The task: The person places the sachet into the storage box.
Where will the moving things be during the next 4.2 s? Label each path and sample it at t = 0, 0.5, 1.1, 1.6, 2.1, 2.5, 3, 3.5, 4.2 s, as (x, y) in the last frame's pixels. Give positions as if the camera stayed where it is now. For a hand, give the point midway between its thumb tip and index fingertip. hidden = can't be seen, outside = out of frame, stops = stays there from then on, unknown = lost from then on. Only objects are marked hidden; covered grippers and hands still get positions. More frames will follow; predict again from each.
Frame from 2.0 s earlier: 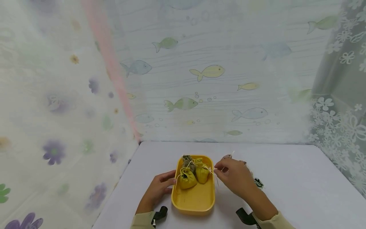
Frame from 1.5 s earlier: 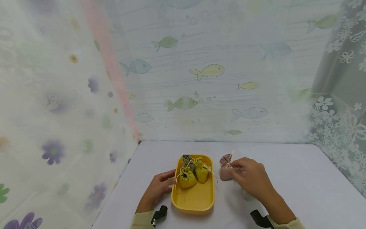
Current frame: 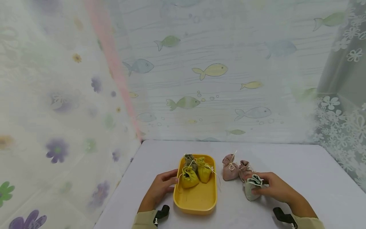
pale green drawstring sachet: (253, 188) (253, 187) (252, 188) (245, 185) (240, 182) (233, 178) (222, 177) (211, 177) (203, 177)
right hand: (247, 184) (248, 179) (246, 177) (241, 174) (234, 171) (228, 168) (216, 168) (205, 168) (200, 171)

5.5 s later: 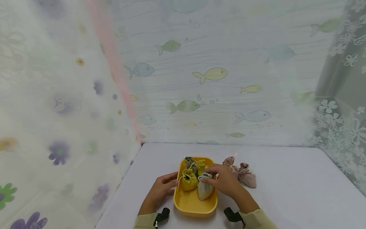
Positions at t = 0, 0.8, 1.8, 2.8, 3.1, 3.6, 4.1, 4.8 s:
pink drawstring sachet: (230, 165) (230, 165) (230, 165) (229, 173) (229, 174) (228, 172) (226, 171) (220, 177)
right hand: (200, 176) (206, 175) (227, 163) (228, 168) (229, 167) (228, 163) (227, 162) (220, 166)

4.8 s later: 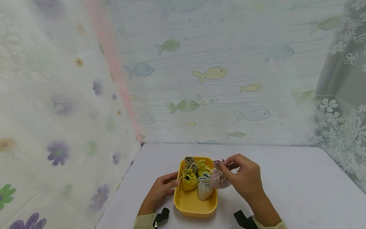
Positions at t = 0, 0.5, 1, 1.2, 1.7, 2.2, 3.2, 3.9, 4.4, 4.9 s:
pink drawstring sachet: (220, 176) (207, 187) (196, 192) (192, 195) (187, 199) stops
right hand: (220, 165) (208, 175) (197, 184) (193, 187) (188, 192) (188, 192) (207, 172) (229, 162) (235, 166) (239, 167)

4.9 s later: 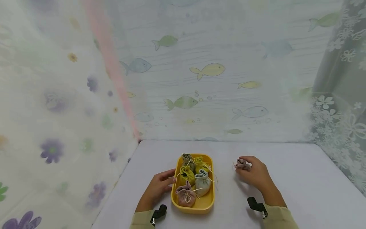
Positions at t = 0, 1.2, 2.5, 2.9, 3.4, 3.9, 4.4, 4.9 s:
pink drawstring sachet: (242, 168) (240, 171) (223, 176) (211, 177) (201, 185) (202, 189) (204, 192) (206, 195)
right hand: (236, 164) (238, 161) (222, 164) (212, 170) (201, 178) (200, 181) (200, 184) (202, 189)

